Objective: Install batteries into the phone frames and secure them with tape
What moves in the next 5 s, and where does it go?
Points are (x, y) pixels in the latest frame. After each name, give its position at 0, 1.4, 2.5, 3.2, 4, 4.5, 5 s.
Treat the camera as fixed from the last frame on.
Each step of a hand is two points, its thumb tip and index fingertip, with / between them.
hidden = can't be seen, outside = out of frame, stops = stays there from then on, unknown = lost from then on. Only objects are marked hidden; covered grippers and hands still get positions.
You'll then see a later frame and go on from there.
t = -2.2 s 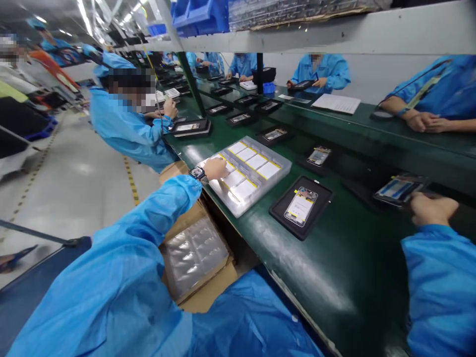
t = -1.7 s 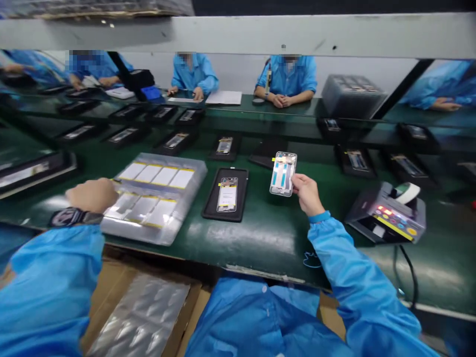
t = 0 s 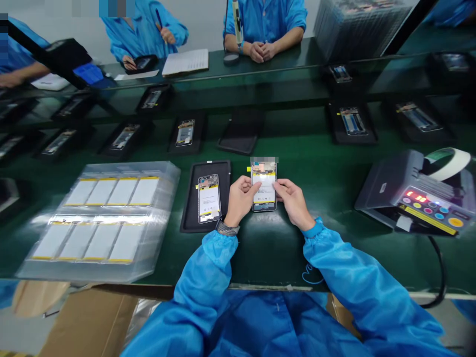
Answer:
phone frame: (263, 184) (269, 197) (270, 199) (269, 197) stops
white battery with yellow edges: (263, 187) (270, 203) (270, 205) (269, 202) stops
left hand: (264, 183)/(254, 187) (272, 187)/(271, 195) (273, 189)/(272, 196) (272, 189)/(269, 194) (269, 184)/(274, 193) (269, 184)/(271, 192) (267, 184)/(269, 188)
right hand: (274, 184)/(275, 184) (273, 188)/(275, 193) (275, 189)/(277, 195) (275, 190)/(277, 195) (276, 194)/(272, 189) stops

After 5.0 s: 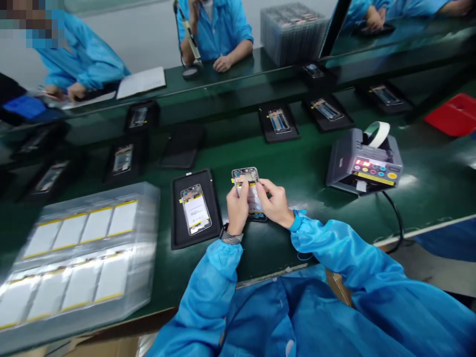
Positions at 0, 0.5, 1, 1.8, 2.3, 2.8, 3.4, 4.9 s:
phone frame: (248, 192) (247, 193) (250, 191) (255, 190) (263, 194) stops
white battery with yellow edges: (250, 197) (249, 199) (250, 195) (256, 193) (264, 196) stops
small piece of white tape: hidden hidden hidden (361, 186) (361, 186) (360, 187) (286, 208) (271, 210)
left hand: (246, 181)/(249, 185) (249, 184)/(249, 186) (252, 188)/(249, 190) (254, 185)/(254, 184) (268, 195)/(262, 186) stops
right hand: (256, 187)/(250, 185) (258, 187)/(253, 187) (255, 188)/(257, 190) (307, 187)/(309, 192) (362, 186)/(364, 194) (360, 186)/(364, 192) (289, 209)/(293, 212) (271, 211)/(282, 202)

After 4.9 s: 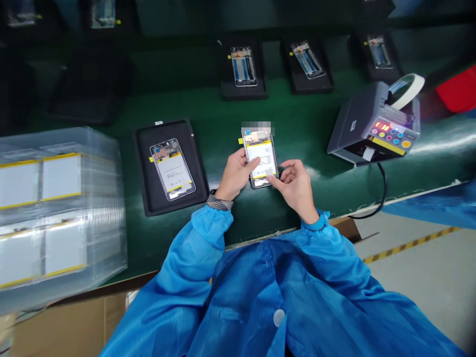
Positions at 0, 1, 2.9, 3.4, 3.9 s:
phone frame: (260, 157) (221, 134) outside stops
phone frame: (242, 65) (242, 65) (223, 71) (250, 81) (248, 134)
white battery with yellow edges: (261, 161) (221, 140) outside stops
left hand: (266, 158)/(261, 151) (234, 136)/(228, 122) outside outside outside/(26, 180)
right hand: (267, 177)/(280, 169) (224, 156)/(233, 151) (225, 57)/(236, 67) (258, 84)/(257, 82) (260, 135)/(259, 140)

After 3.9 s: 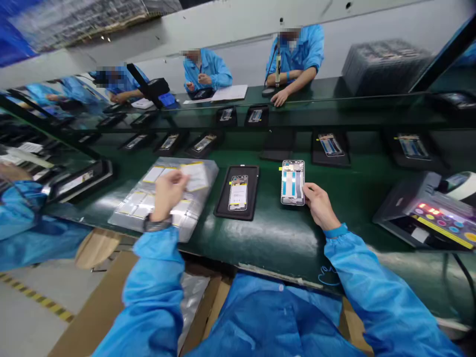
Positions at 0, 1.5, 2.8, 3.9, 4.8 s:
phone frame: (292, 182) (292, 192) (292, 197) (298, 199) (294, 196)
white battery with yellow edges: (194, 178) (291, 200) (290, 206) (296, 204) (293, 199)
left hand: (190, 174)/(192, 177) (293, 186)/(292, 191) (292, 193)/(291, 195) (301, 198)/(297, 192) (298, 198)/(293, 192)
right hand: (301, 185)/(301, 189) (294, 191)/(296, 194) (296, 192)/(295, 198) unknown

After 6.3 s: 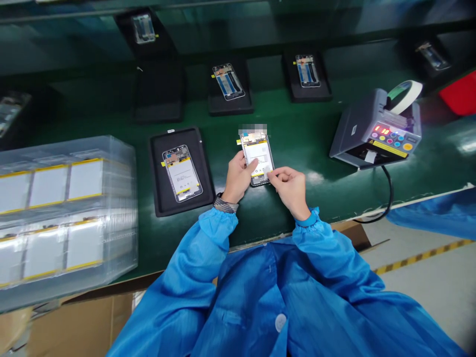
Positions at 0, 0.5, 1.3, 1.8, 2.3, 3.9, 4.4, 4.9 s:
phone frame: (257, 157) (258, 157) (234, 144) (207, 117) (154, 82) (84, 94) stops
phone frame: (228, 81) (228, 81) (228, 81) (228, 81) (228, 81) (230, 114) (262, 133) (272, 131)
white battery with yellow edges: (257, 160) (259, 160) (238, 147) (214, 125) (161, 97) (83, 98) stops
left hand: (263, 159)/(256, 150) (263, 159)/(256, 150) (242, 145)/(235, 138) (220, 125)/(213, 115) (167, 93)/(163, 90) (103, 174)/(78, 174) unknown
right hand: (268, 173)/(271, 178) (265, 175)/(276, 172) (237, 159)/(251, 159) (210, 131)/(216, 140) (190, 96)/(197, 105) (250, 112)/(252, 108) (272, 129)/(274, 127) (276, 132)/(276, 131)

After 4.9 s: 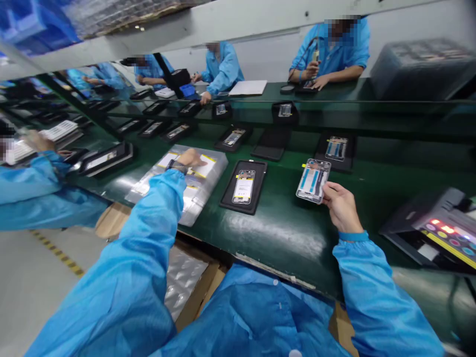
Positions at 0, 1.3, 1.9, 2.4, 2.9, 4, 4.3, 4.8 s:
phone frame: (313, 180) (296, 186) (296, 185) (296, 185) (296, 184) (304, 194) stops
white battery with yellow edges: (204, 166) (293, 187) (293, 186) (294, 187) (294, 187) (302, 200) stops
left hand: (211, 156)/(203, 157) (296, 180)/(294, 184) (293, 180)/(289, 180) (293, 181)/(287, 181) (293, 184)/(285, 178) (306, 196)/(300, 197) stops
right hand: (320, 184)/(323, 185) (302, 191)/(304, 192) (303, 191)/(305, 191) (303, 191)/(305, 191) (304, 191)/(305, 191) (311, 185)/(311, 193) stops

